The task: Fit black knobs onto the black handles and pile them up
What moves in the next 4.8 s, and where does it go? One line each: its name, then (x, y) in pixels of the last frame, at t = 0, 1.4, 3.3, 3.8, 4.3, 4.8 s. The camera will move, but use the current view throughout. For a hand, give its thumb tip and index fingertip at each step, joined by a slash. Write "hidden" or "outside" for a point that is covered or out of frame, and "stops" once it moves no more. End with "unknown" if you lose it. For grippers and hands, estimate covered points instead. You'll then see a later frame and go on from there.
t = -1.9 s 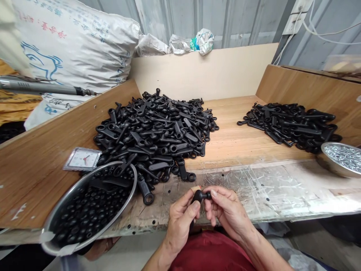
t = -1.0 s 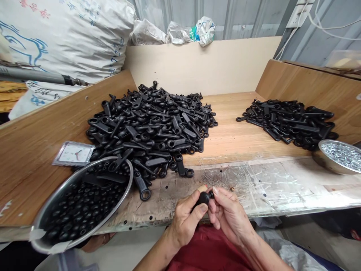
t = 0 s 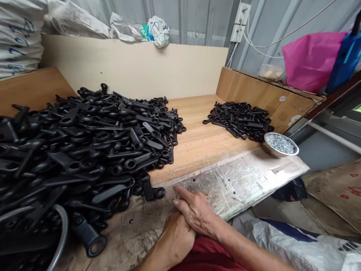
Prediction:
black plastic handle: (148, 187) (148, 187) hidden outside (136, 224) (142, 221)
left hand: (198, 218)/(204, 219) (132, 247)/(125, 228) unknown
right hand: (176, 201)/(171, 193) (195, 149)/(194, 145) outside outside (146, 238)/(144, 235) (150, 243)/(149, 238)

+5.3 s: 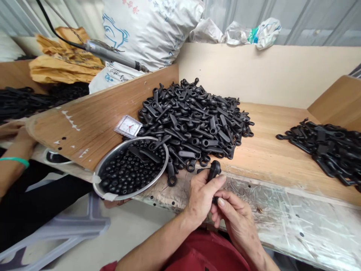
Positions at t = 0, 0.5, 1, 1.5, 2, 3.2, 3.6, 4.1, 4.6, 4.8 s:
black plastic handle: (213, 178) (211, 178) (215, 176) (268, 164) hidden hidden hidden hidden hidden hidden
round black knob: (217, 201) (220, 197) (223, 193) (282, 177) hidden hidden hidden hidden hidden hidden
black plastic handle: (203, 171) (203, 171) (203, 171) (203, 171) (203, 171) (165, 209) (145, 230) (146, 225) (184, 193) (201, 197)
round black knob: hidden hidden hidden hidden hidden hidden hidden hidden (198, 192) (224, 195)
left hand: (224, 176)/(219, 186) (219, 178)/(216, 188) (214, 162)/(225, 175) (202, 180)/(197, 172) (194, 189)/(189, 183) unknown
right hand: (218, 200)/(212, 197) (213, 196)/(212, 203) (225, 188)/(224, 196) (282, 175)/(277, 181) (321, 161)/(325, 166) unknown

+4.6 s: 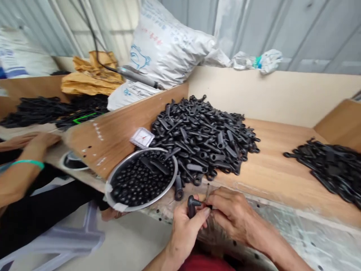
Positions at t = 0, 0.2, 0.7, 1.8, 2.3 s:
black plastic handle: (192, 209) (213, 214) (223, 204) (230, 219) (246, 221)
round black knob: (210, 208) (237, 213) (251, 205) (247, 223) hidden
left hand: (208, 207)/(207, 204) (233, 211)/(229, 200) (240, 208)/(239, 211) (231, 219)/(234, 204) (234, 218)/(240, 214)
right hand: (211, 211)/(198, 210) (236, 218)/(225, 214) (254, 211)/(246, 204) (248, 226)/(243, 218) (258, 195)/(252, 196)

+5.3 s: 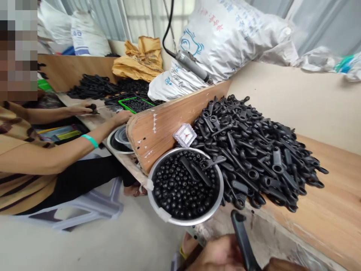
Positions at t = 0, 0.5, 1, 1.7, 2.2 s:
black plastic handle: (244, 241) (230, 248) (219, 254) (283, 249) (285, 259)
left hand: outside/(256, 261) (226, 243)/(229, 252) outside outside outside/(316, 260)

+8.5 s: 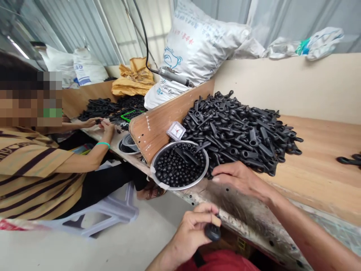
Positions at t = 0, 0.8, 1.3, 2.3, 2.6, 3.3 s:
black plastic handle: (213, 231) (257, 211) (239, 198) (273, 211) (276, 211) hidden
round black knob: hidden (306, 221) (278, 203) (296, 214) (292, 214) hidden
left hand: (221, 235)/(221, 231) (251, 216)/(257, 199) (248, 200)/(251, 193) (277, 217)/(273, 195) (276, 218)/(277, 196) (264, 228)/(265, 239)

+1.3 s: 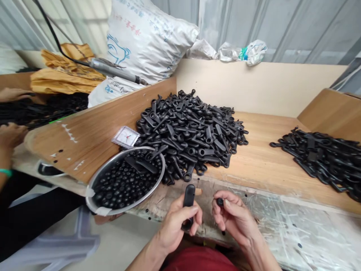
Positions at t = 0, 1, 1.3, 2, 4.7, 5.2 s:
black plastic handle: (188, 205) (220, 208) (222, 207) hidden hidden hidden
round black knob: (220, 202) (235, 207) (233, 207) hidden hidden hidden
left hand: (196, 205)/(202, 195) (222, 213)/(221, 191) (222, 214)/(224, 192) (218, 222)/(221, 232) (210, 215)/(212, 204) unknown
right hand: (224, 203)/(216, 198) (238, 206)/(230, 204) (234, 205)/(228, 205) (218, 190)/(215, 184) (287, 162)/(287, 157) (216, 158)/(213, 157)

